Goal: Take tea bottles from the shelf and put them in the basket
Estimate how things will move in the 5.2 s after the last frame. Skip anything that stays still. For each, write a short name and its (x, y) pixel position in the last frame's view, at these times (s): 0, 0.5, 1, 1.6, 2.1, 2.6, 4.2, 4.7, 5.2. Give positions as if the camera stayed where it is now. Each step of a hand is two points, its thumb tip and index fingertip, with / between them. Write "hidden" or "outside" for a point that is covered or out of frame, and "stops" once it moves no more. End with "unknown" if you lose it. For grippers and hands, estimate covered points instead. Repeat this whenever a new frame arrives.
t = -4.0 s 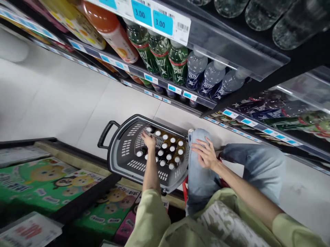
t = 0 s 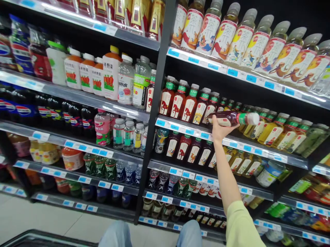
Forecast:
dark red tea bottle with white cap: (233, 119) (229, 170) outside outside outside outside outside outside outside
right hand: (215, 114)/(237, 117) (203, 162)/(210, 152) outside outside outside outside outside unknown

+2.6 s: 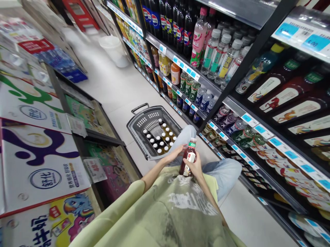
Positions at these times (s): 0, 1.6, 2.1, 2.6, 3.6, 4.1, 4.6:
dark red tea bottle with white cap: (189, 158) (191, 160) (185, 158) (172, 148) (159, 128) (160, 128) (161, 129)
left hand: (185, 145)/(189, 146) (197, 141)/(191, 143) (191, 140)/(187, 142) (173, 133)/(171, 136) (157, 129)/(154, 126) unknown
right hand: (184, 158)/(191, 149) (196, 151)/(185, 156) unknown

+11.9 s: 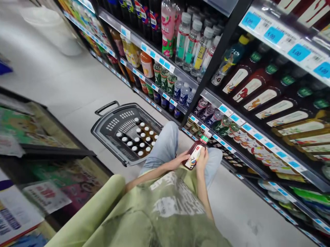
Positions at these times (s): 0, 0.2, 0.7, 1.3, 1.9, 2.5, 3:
dark red tea bottle with white cap: (196, 153) (198, 152) (197, 152) (196, 150) (200, 155) (207, 164) (204, 157)
left hand: (191, 156)/(195, 155) (192, 156)/(196, 154) (192, 155)/(195, 154) (191, 154)/(194, 152) (193, 167)/(194, 151) (195, 182)/(203, 160) (193, 171)/(198, 154)
right hand: (203, 147)/(199, 148) (206, 148)/(200, 151) (206, 147)/(200, 152) (206, 147)/(200, 151) (209, 149)/(204, 148) (223, 159)/(214, 154) (219, 154)/(211, 149)

